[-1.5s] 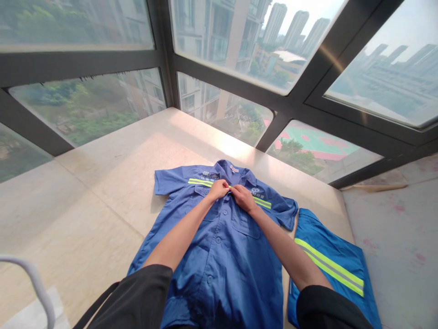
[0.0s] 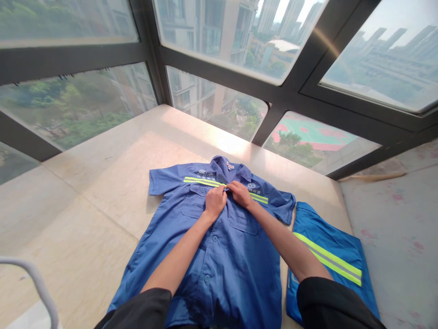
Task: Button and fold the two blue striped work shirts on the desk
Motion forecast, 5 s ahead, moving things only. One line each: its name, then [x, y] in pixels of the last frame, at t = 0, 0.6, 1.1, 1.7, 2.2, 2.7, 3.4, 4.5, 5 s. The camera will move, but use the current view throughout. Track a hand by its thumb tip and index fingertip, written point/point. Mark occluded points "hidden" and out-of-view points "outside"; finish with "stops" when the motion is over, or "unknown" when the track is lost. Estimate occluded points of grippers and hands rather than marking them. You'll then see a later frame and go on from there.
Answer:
left hand: [224, 192]/[225, 188] [223, 192]/[225, 189] [222, 192]/[227, 186] [223, 190]/[228, 190] [222, 188]/[223, 188] [222, 190]/[223, 187] [225, 198]/[221, 185] [214, 154]/[216, 154] unknown
right hand: [230, 189]/[224, 188] [229, 188]/[224, 189] [229, 188]/[224, 189] [230, 187]/[225, 190] [227, 191]/[227, 188] [226, 191]/[226, 192] [228, 188]/[228, 178] [246, 162]/[244, 167] [247, 169]/[247, 168]

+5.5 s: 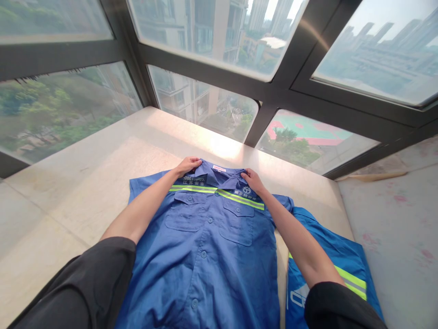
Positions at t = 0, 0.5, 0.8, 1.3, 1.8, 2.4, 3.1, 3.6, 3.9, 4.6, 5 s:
blue button-up work shirt with reflective stripe: [206, 244] [206, 244] [206, 243] [206, 243] [204, 240] [203, 240] [200, 240] stops
left hand: [205, 161]/[203, 165] [189, 167]/[185, 168] [179, 168]/[171, 172] [189, 173]/[189, 166] [184, 159]/[183, 159] [203, 184]/[197, 169] [213, 183]/[216, 169] [250, 186]/[248, 176] [248, 187]/[246, 174] [263, 208]/[259, 192] [264, 207]/[259, 193]
right hand: [242, 173]/[242, 175] [247, 173]/[247, 174] [249, 183]/[250, 184] [252, 185]/[257, 187] [258, 181]/[264, 187] [273, 198]/[283, 199] [287, 200]/[288, 196] [291, 206]/[286, 208] [296, 204]/[291, 204] [317, 195]/[317, 190] [284, 194]/[280, 187]

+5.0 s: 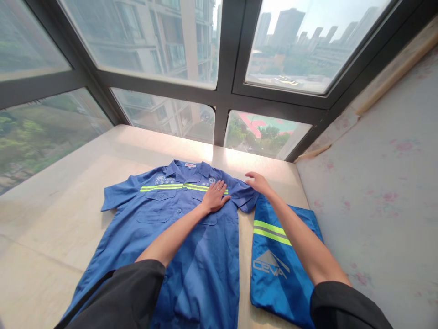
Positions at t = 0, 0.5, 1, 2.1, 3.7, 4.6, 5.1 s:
left hand: [230, 197]/[227, 185] [230, 197]/[227, 185] [230, 197]/[227, 185] [230, 196]/[226, 184] [229, 179]/[227, 172] [236, 206]/[233, 190] [239, 211]/[233, 188]
right hand: [247, 182]/[244, 177] [244, 177]/[242, 177] [236, 182]/[237, 180] [230, 172]/[234, 178] [248, 182]/[248, 183] [252, 185]/[251, 187] [246, 204]/[247, 197]

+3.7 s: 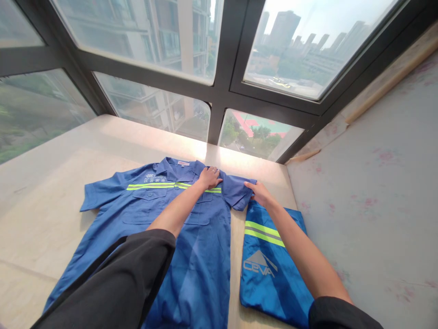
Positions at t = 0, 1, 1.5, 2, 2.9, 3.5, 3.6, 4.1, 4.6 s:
left hand: [222, 179]/[220, 172] [229, 206]/[227, 190] [231, 212]/[226, 188] unknown
right hand: [241, 183]/[242, 184] [245, 186]/[244, 188] [239, 205]/[240, 198] [242, 200]/[241, 196] [221, 203]/[220, 201] [212, 204]/[211, 196] [211, 215]/[216, 199] [212, 221]/[220, 204] [222, 220]/[223, 210]

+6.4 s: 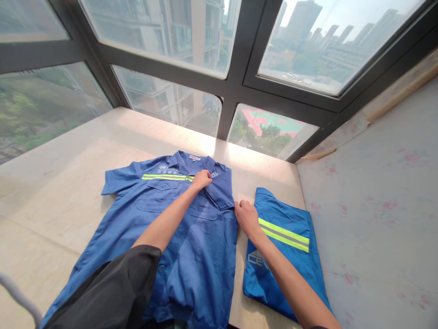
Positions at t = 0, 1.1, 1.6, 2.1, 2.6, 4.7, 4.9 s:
left hand: [209, 180]/[210, 177] [232, 178]/[233, 169] [213, 174]/[216, 171] [129, 172]/[122, 167] [130, 174]/[125, 168] [150, 178]/[154, 178] [146, 176]/[147, 174]

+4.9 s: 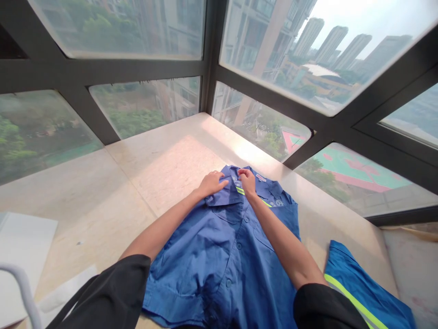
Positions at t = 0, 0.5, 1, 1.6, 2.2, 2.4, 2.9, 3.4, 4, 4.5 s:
left hand: [228, 182]/[226, 179] [221, 201]/[220, 187] [203, 198]/[206, 191] [202, 198]/[202, 191] [199, 195]/[200, 191] [200, 197]/[201, 192] [196, 192]/[196, 194] [202, 188]/[203, 184] [220, 203]/[213, 187] [221, 203]/[214, 187]
right hand: [242, 175]/[237, 170] [218, 178]/[221, 168] [220, 176]/[223, 166] [223, 174]/[225, 167] [223, 174]/[225, 168] [223, 174]/[224, 168] [224, 174]/[224, 168] [225, 176]/[219, 170] [221, 174]/[223, 166] [223, 180]/[223, 168]

